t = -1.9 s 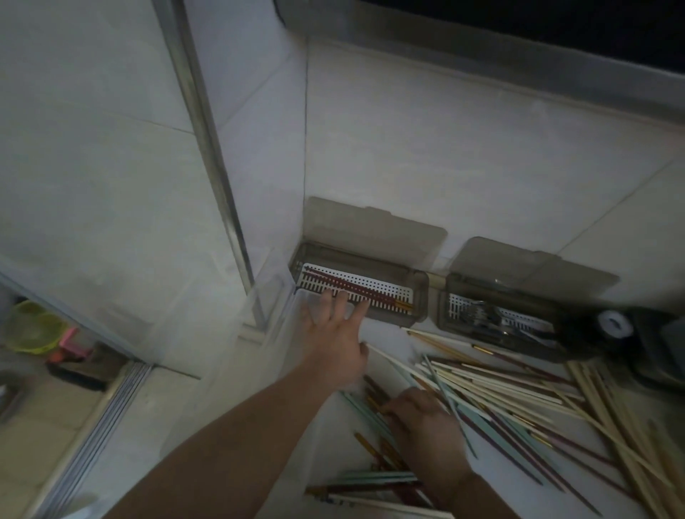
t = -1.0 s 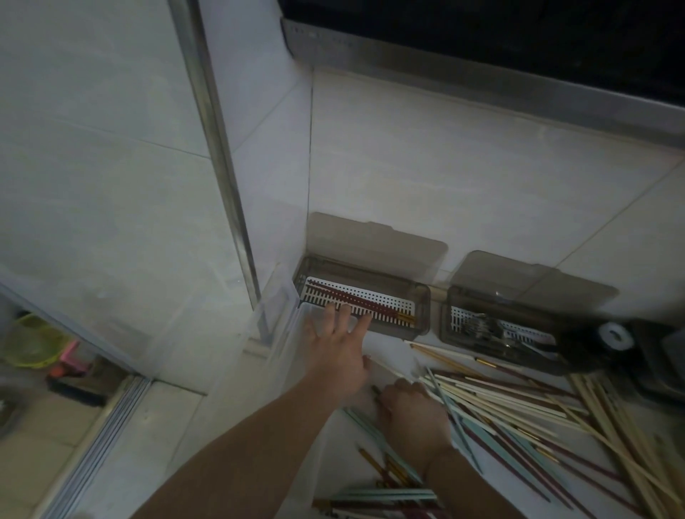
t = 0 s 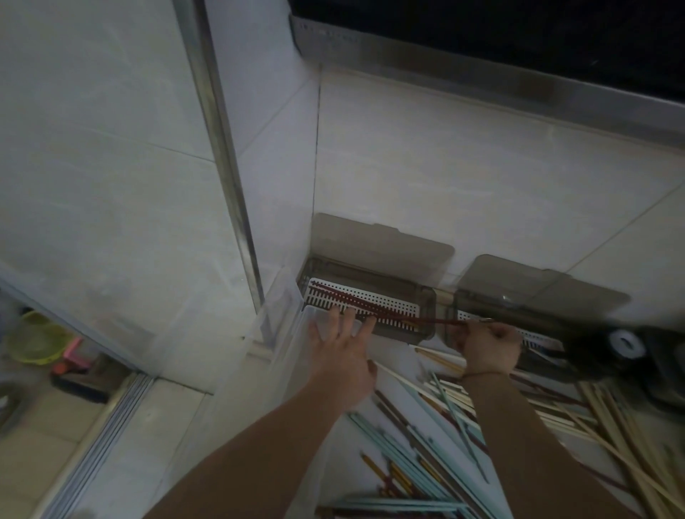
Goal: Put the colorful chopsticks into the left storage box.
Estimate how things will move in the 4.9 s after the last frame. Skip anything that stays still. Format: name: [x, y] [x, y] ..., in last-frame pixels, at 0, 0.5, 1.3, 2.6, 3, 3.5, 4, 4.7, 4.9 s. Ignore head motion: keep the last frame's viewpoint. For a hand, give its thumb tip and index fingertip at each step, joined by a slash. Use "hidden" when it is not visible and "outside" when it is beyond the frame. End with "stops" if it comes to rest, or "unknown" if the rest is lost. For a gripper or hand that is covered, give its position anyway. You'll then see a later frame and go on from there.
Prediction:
red chopstick with gold end: [433, 321] [368, 309] hidden hidden hidden hidden hidden hidden hidden
red chopstick with gold end: hidden hidden hidden [396, 317] [389, 315] [373, 312] hidden hidden hidden
red chopstick with gold end: hidden hidden hidden hidden hidden outside outside outside [412, 474]
left hand: [373, 358]/[371, 311] [374, 358]/[370, 312] [375, 359]/[372, 312] [375, 358]/[371, 311] [374, 358]/[372, 310] [374, 359]/[370, 313] [374, 360]/[370, 313] [375, 361]/[371, 314] [404, 377]/[410, 344]
right hand: [464, 324]/[473, 326] [443, 331]/[438, 328] [363, 452]/[375, 455] [445, 334]/[443, 328] [449, 331]/[449, 327] [430, 379]/[428, 375] outside outside [458, 478]/[461, 476]

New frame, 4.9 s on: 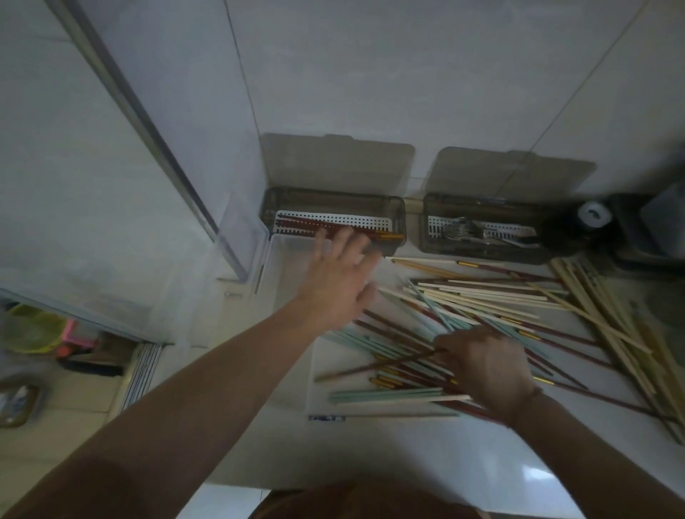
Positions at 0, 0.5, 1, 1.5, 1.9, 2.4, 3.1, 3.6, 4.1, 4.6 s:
red chopstick with gold end: [394, 362] [366, 234] [343, 215] [341, 222] hidden hidden hidden hidden hidden hidden
red chopstick with gold end: hidden hidden hidden hidden hidden hidden hidden hidden [435, 311] [433, 184]
left hand: [378, 282]/[380, 251] [377, 230]/[390, 229] [355, 245]/[351, 227] [355, 258]/[348, 231] [354, 261]/[348, 232] [351, 261]/[346, 227] [396, 309]/[399, 300] [413, 302]/[422, 294] [378, 267]/[382, 271] [354, 243]/[360, 244]
right hand: [438, 358]/[440, 356] [396, 258]/[409, 231] [398, 226]/[386, 216] [410, 232]/[396, 215] [386, 233]/[382, 224] [386, 212]/[375, 211] [435, 309]/[430, 310] [463, 333]/[461, 328] [473, 301]/[468, 306] [376, 227]/[365, 229]

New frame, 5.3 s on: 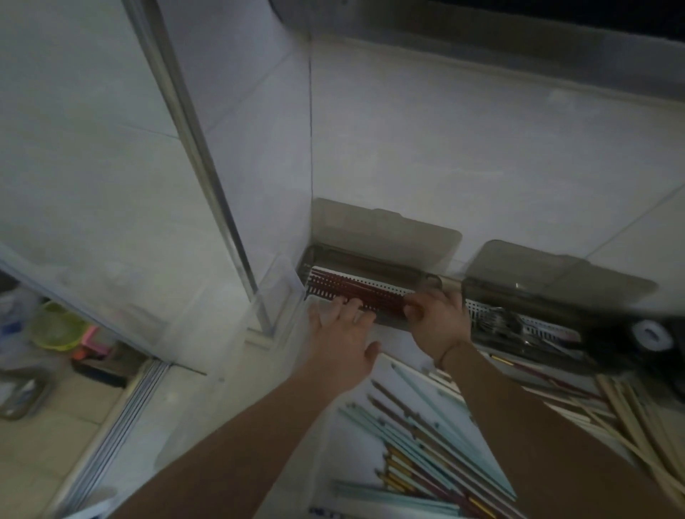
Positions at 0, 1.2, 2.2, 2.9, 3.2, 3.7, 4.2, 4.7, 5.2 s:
red chopstick with gold end: hidden hidden [452, 258] [370, 292] hidden hidden hidden hidden hidden
left hand: [379, 338]/[373, 309] [411, 459]/[406, 451] [423, 360]/[419, 356] [384, 357]/[387, 330] [376, 395]/[385, 384] [437, 463]/[442, 460] [453, 479]/[455, 470] [458, 514]/[456, 505] [481, 496]/[479, 482]
right hand: [411, 304]/[404, 301] [461, 503]/[460, 499] [446, 313]/[432, 317] [442, 304]/[425, 295] [447, 411]/[440, 405] outside outside outside outside/[512, 509]

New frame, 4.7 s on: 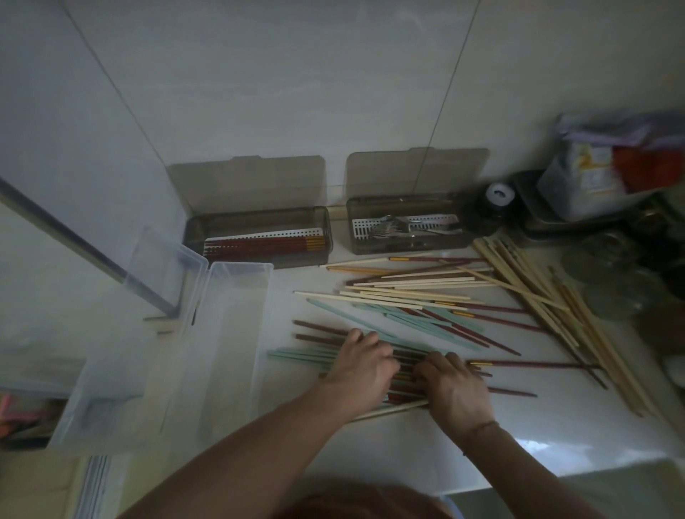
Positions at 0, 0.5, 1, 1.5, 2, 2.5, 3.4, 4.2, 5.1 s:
red chopstick with gold end: hidden [410, 359] [375, 221] [306, 219] [258, 237] [268, 234] [268, 234] [268, 234] hidden
red chopstick with gold end: hidden hidden hidden hidden hidden hidden hidden [370, 341] [281, 212]
left hand: [388, 388]/[385, 382] [397, 364]/[395, 356] [345, 253]/[351, 243] [272, 269]/[255, 236] [263, 282]/[257, 251] [327, 361]/[329, 361] [307, 375]/[312, 372] [340, 338]/[337, 340] [314, 310]/[320, 311]
right hand: [426, 380]/[422, 380] [430, 371]/[424, 364] [407, 214]/[423, 188] [347, 236]/[333, 216] [316, 241]/[307, 239] [374, 363]/[374, 362] [389, 370]/[382, 365] [369, 343]/[377, 332] [332, 215]/[330, 219]

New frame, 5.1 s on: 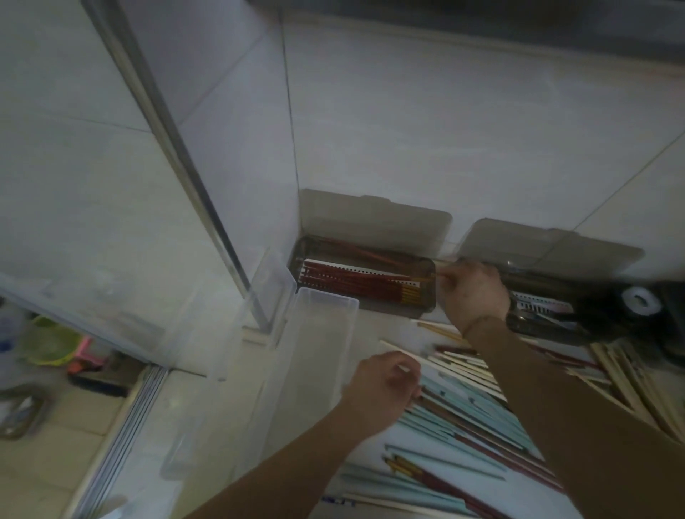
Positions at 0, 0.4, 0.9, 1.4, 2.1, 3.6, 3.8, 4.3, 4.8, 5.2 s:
red chopstick with gold end: [392, 258] [361, 274] [369, 271] [363, 280] hidden hidden hidden hidden hidden hidden
red chopstick with gold end: hidden hidden hidden hidden [481, 506] [392, 279] [377, 256] [361, 278] hidden hidden
red chopstick with gold end: hidden hidden hidden hidden hidden [450, 496] [450, 496] [447, 493] [469, 460] [479, 358]
left hand: [409, 376]/[417, 380] [405, 374]/[412, 374] [415, 372]/[416, 375] [417, 395]/[414, 389] [414, 440]/[421, 428] [420, 379]/[416, 390] [423, 444]/[419, 440] [405, 501]/[394, 481] [417, 457]/[413, 443] [424, 378]/[422, 377]
right hand: [445, 276]/[440, 279] [415, 279]/[413, 274] [418, 274]/[413, 271] [425, 287]/[416, 286] [446, 314]/[439, 311] [414, 329]/[402, 337] [424, 290]/[414, 273] [430, 280]/[409, 266] [503, 395]/[488, 388] [514, 390]/[504, 374]

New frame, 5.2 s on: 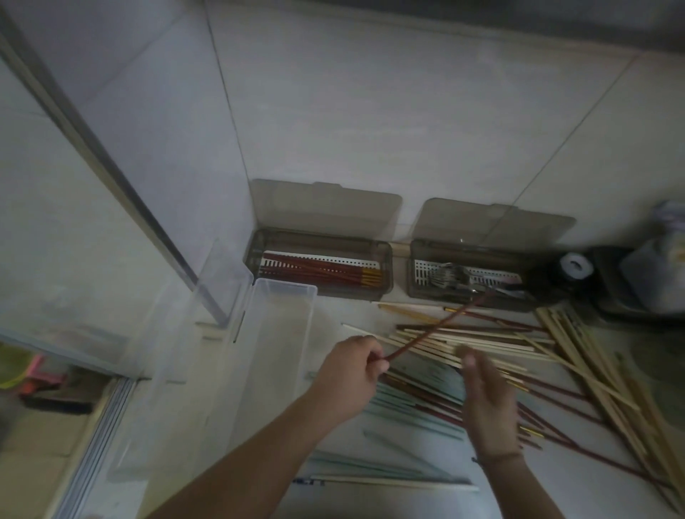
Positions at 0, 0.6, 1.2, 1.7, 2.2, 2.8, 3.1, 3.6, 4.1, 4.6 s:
red chopstick with gold end: [431, 331] [367, 241] [325, 269] hidden hidden hidden hidden hidden hidden hidden
red chopstick with gold end: hidden hidden hidden [451, 421] [451, 421] [451, 421] [458, 380] [342, 292] [320, 269] [319, 267]
left hand: [383, 355]/[382, 355] [391, 380]/[390, 364] [381, 424]/[385, 391] [389, 419]/[399, 404] [380, 434]/[396, 421] [415, 406]/[406, 368] [420, 382]/[416, 384] [377, 330]/[378, 318] [389, 386]/[388, 371] [381, 378]/[386, 370]
right hand: [465, 357]/[456, 343] [400, 278]/[397, 276] [380, 258]/[371, 253] [491, 432]/[485, 432] [517, 444]/[512, 439] [543, 440]/[543, 433] [519, 377]/[525, 365] [390, 328]/[384, 325] [360, 262]/[356, 257] [454, 320]/[448, 317]

